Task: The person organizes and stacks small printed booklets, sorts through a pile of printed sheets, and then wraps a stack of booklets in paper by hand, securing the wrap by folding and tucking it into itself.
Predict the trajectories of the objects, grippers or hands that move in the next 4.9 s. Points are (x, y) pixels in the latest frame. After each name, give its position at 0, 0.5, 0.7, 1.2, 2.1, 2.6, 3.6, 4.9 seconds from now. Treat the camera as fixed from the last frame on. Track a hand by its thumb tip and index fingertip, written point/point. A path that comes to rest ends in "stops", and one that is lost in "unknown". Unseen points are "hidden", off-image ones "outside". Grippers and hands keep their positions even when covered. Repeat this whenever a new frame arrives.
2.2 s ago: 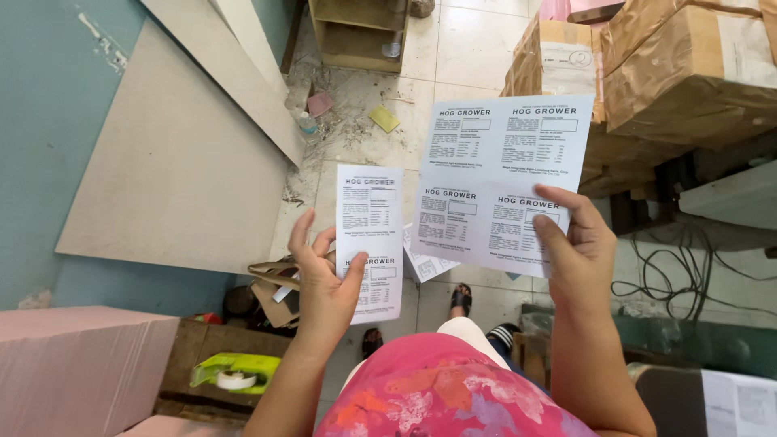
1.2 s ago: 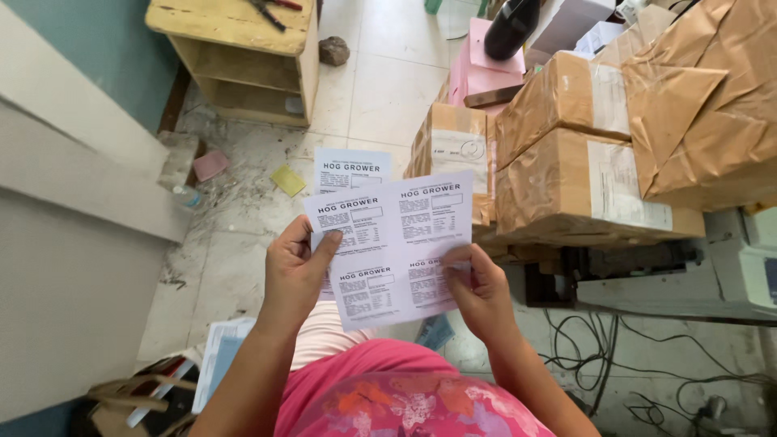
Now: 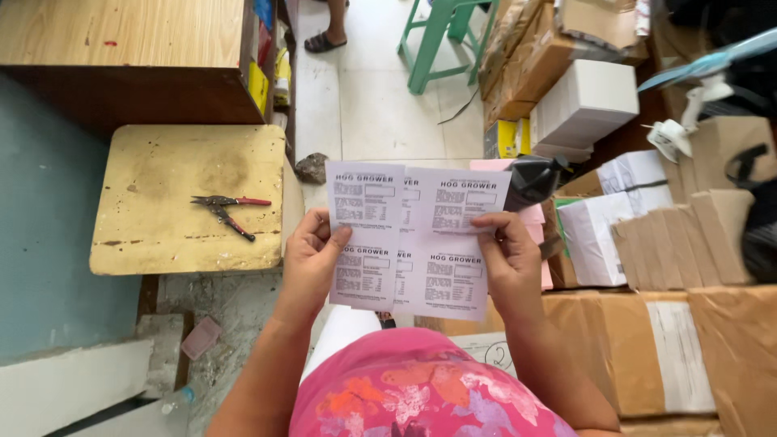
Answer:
four-label printed sheet: (437, 243) (395, 78) (400, 21) outside outside outside outside outside
two-label printed strip: (365, 235) (339, 50) outside outside outside outside outside outside
left hand: (350, 228)/(348, 217) (323, 25)/(323, 20) outside outside outside outside outside outside
right hand: (483, 233)/(476, 222) (425, 50)/(432, 23) outside outside outside outside outside outside

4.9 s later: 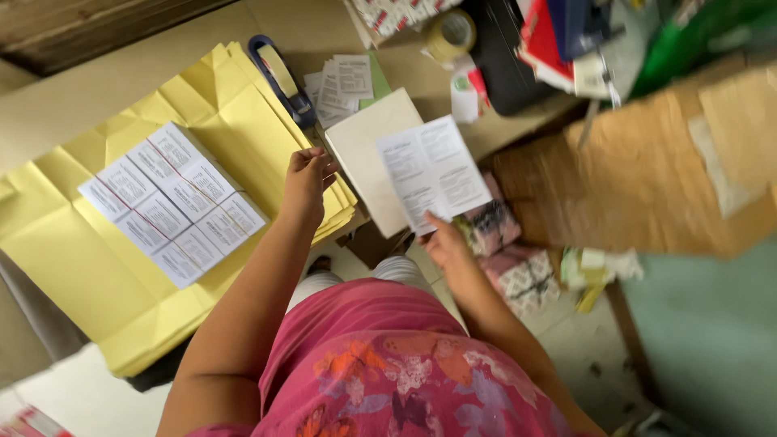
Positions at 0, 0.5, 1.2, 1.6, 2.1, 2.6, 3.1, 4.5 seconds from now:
bunch of small printed labels: (340, 87) (347, 69) (347, 83) (345, 45) (321, 135) (275, 142) (350, 109) (406, 145)
small printed label: hidden hidden hidden (328, 95) (328, 95) (340, 87) (417, 112) (426, 132)
left hand: (328, 160)/(321, 155) (357, 93)/(337, 86) (339, 105)/(329, 98) (360, 65)/(355, 72) (339, 161)/(327, 168) (292, 165)/(283, 173) (348, 134)/(338, 135) (395, 169)/(385, 172)
right hand: (425, 207)/(425, 218) (391, 151)/(391, 158) (343, 103)/(357, 104) (360, 71)/(365, 69) (347, 93)/(366, 83) (353, 94)/(362, 99) (421, 128)/(430, 134) (451, 106)/(460, 115)

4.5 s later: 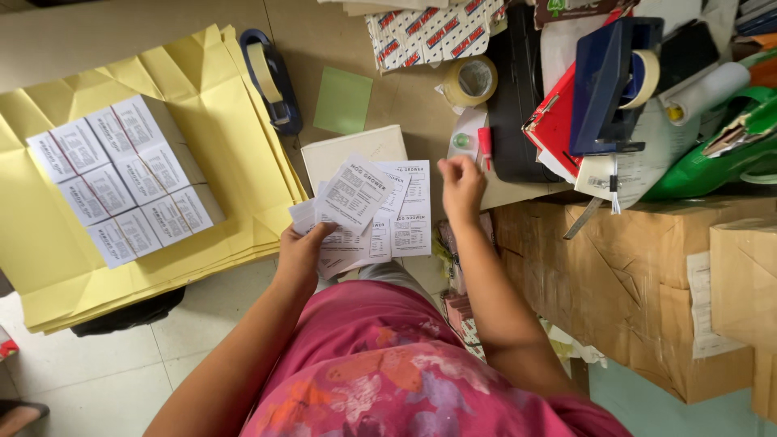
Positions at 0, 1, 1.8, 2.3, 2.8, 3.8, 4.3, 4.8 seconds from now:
bunch of small printed labels: (344, 212) (322, 211) (317, 211) (334, 219) (325, 205) (328, 209) (318, 217) (306, 215)
small printed label: hidden hidden hidden (356, 194) (381, 197) (386, 197) hidden hidden
small printed label: hidden hidden hidden hidden hidden hidden (384, 194) (407, 171)
left hand: (342, 221)/(334, 217) (324, 211)/(317, 204) (311, 216)/(310, 211) (331, 215)/(335, 212) (312, 211)/(315, 206) (313, 214)/(317, 210) (312, 219)/(315, 212) (297, 214)/(299, 210)
right hand: (442, 157)/(449, 169) (367, 201)/(367, 209) (383, 197)/(405, 182) (374, 201)/(379, 206) (394, 195)/(399, 202) (387, 191)/(404, 181) (395, 192)/(402, 199) (409, 190)/(422, 183)

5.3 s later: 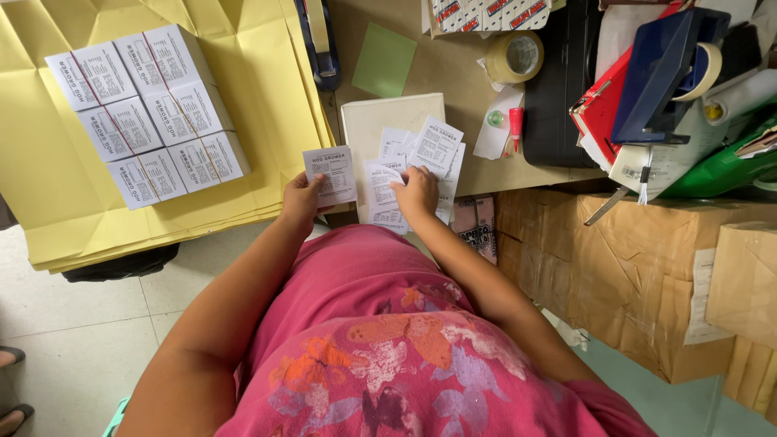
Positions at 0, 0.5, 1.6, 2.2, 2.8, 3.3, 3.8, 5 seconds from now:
bunch of small printed labels: (330, 176) (332, 172) (356, 150) (373, 154) (332, 149) (342, 181) (374, 159) (407, 163)
small printed label: (385, 186) (385, 186) (403, 153) (403, 159) (419, 159) (419, 159) (419, 159) hidden
left hand: (322, 175)/(323, 171) (325, 170)/(325, 167) (336, 156)/(344, 151) (352, 161)/(358, 154) (316, 161)/(318, 155) (333, 192)/(330, 188) (363, 170)/(358, 166) (388, 168)/(389, 161)
right hand: (391, 187)/(403, 181) (394, 180)/(373, 159) (424, 157)/(424, 158) (395, 158)/(403, 166) (451, 148)/(465, 139) (489, 122)/(497, 113) (489, 118)/(501, 118) (436, 137)/(441, 152)

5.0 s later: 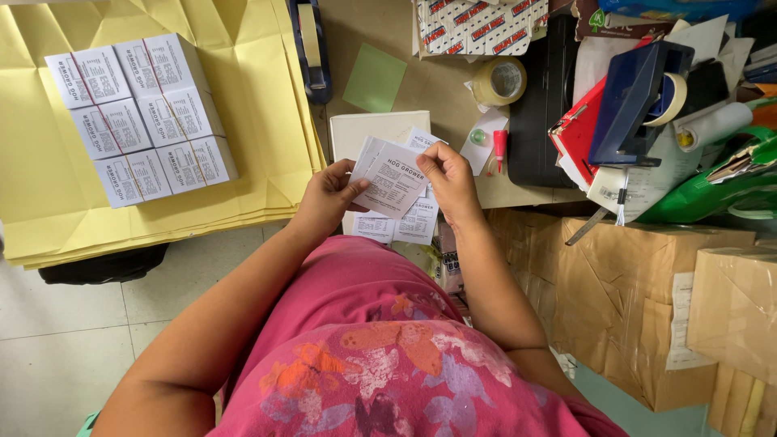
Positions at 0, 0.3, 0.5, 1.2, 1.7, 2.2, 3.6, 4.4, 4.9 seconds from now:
four-label printed sheet: (410, 222) (410, 222) (410, 222) (410, 222) (410, 222) (410, 222) (403, 215) (395, 194) (402, 103)
bunch of small printed labels: (388, 177) (388, 183) (390, 191) (387, 194) (385, 196) (384, 193) (406, 183) (388, 168) (397, 81)
small printed label: (424, 141) (424, 141) (424, 141) (424, 141) (424, 141) hidden (435, 148) (408, 118) (413, 33)
left hand: (370, 181)/(371, 174) (370, 188)/(370, 177) (368, 193)/(368, 181) (367, 198)/(367, 179) (365, 201)/(366, 177) (363, 211)/(357, 162) (379, 197)/(369, 184) (348, 178)/(345, 167) (234, 154)/(232, 149)
right hand: (418, 154)/(422, 168) (417, 165)/(420, 168) (418, 158)/(422, 173) (411, 157)/(416, 171) (409, 158)/(413, 171) (415, 156)/(410, 151) (413, 186)/(443, 186) (402, 175)/(411, 154) (405, 91)/(427, 61)

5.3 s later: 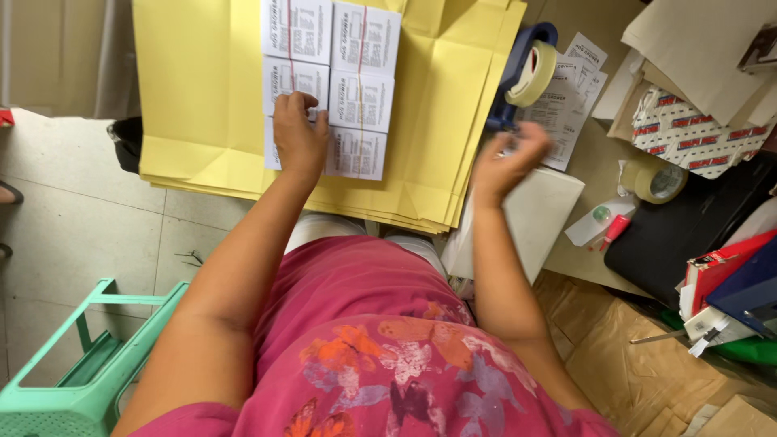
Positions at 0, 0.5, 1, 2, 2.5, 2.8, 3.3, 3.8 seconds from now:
left hand: (321, 115)/(311, 106) (327, 103)/(306, 82) (332, 105)/(318, 62) (353, 108)/(356, 68) (355, 104)/(361, 77) (358, 108)/(361, 76) (359, 111)/(365, 77) (357, 105)/(368, 81)
right hand: (509, 136)/(525, 126) (359, 103)/(355, 65) (330, 69)/(327, 37) (367, 110)/(380, 75) (387, 87)/(381, 71) (381, 105)/(382, 76) (378, 96)/(384, 86) (375, 79)/(388, 86)

